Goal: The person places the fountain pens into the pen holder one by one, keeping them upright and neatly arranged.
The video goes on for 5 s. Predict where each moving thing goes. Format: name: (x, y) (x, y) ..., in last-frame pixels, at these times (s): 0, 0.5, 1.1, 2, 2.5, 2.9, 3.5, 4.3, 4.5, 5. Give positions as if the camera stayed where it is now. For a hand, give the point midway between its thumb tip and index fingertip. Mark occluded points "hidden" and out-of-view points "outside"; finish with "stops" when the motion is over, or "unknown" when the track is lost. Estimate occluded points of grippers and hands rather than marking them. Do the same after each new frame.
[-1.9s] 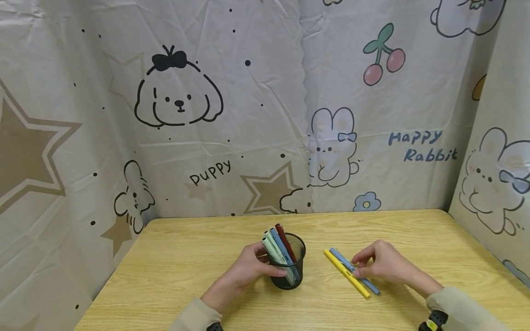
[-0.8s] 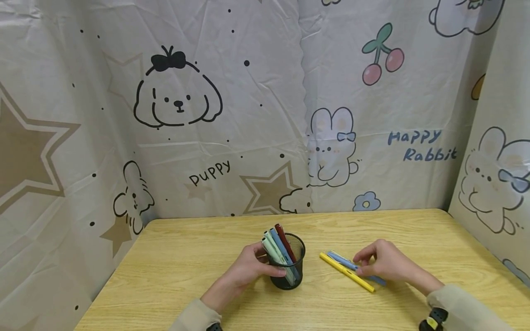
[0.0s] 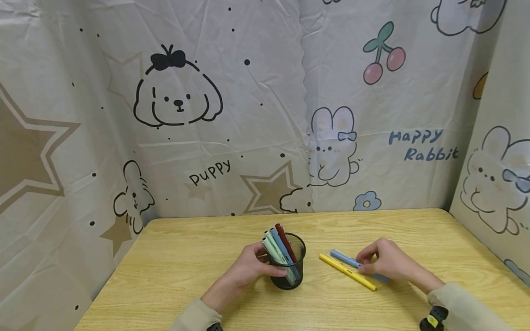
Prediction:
blue fountain pen: (360, 267) (360, 267) (361, 267) (360, 267) (360, 267) (359, 263) (356, 260) (351, 256) (350, 256) (345, 254)
right hand: (353, 265) (351, 265) (352, 265) (352, 265) (352, 264) (352, 262) (349, 259) (345, 254) (343, 253) (338, 253)

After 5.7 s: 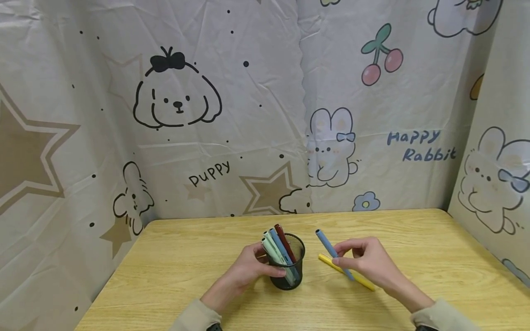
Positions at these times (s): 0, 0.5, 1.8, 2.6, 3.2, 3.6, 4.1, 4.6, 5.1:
blue fountain pen: (335, 256) (328, 249) (303, 230) (294, 237) (291, 241) (290, 245) (283, 257) stops
right hand: (329, 253) (323, 249) (298, 231) (290, 234) (287, 240) (287, 243) (298, 240) (321, 242) (334, 250)

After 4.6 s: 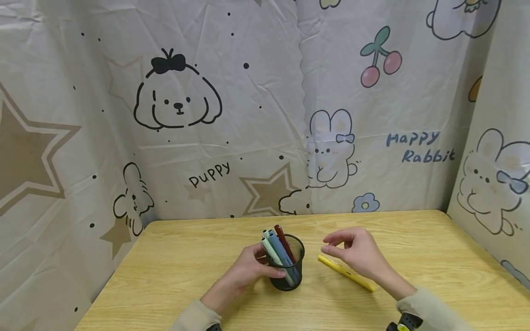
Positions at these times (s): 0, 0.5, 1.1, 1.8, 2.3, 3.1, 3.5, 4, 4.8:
right hand: (320, 243) (333, 251) (340, 262) (342, 269) stops

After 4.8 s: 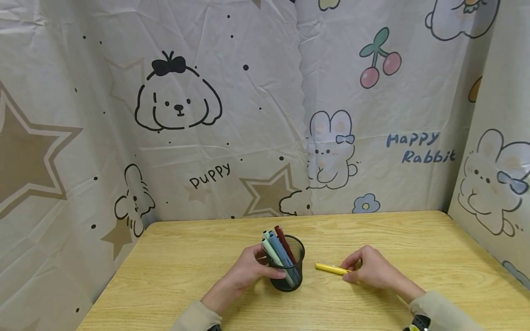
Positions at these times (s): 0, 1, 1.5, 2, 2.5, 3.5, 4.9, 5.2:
yellow fountain pen: (345, 272) (343, 267) (342, 264) (340, 263) (338, 259) (331, 251) (309, 230) (304, 229)
right hand: (339, 271) (336, 265) (336, 262) (334, 259) (332, 256) (325, 248) (306, 230) (301, 229)

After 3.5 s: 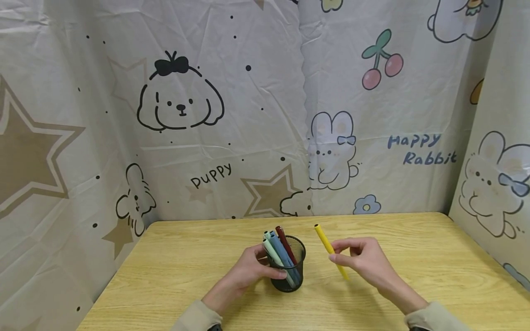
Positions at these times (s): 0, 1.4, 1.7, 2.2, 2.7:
yellow fountain pen: (332, 252) (310, 230) (305, 229) (299, 233) hidden
right hand: (326, 249) (307, 231) (302, 229) (296, 230) unknown

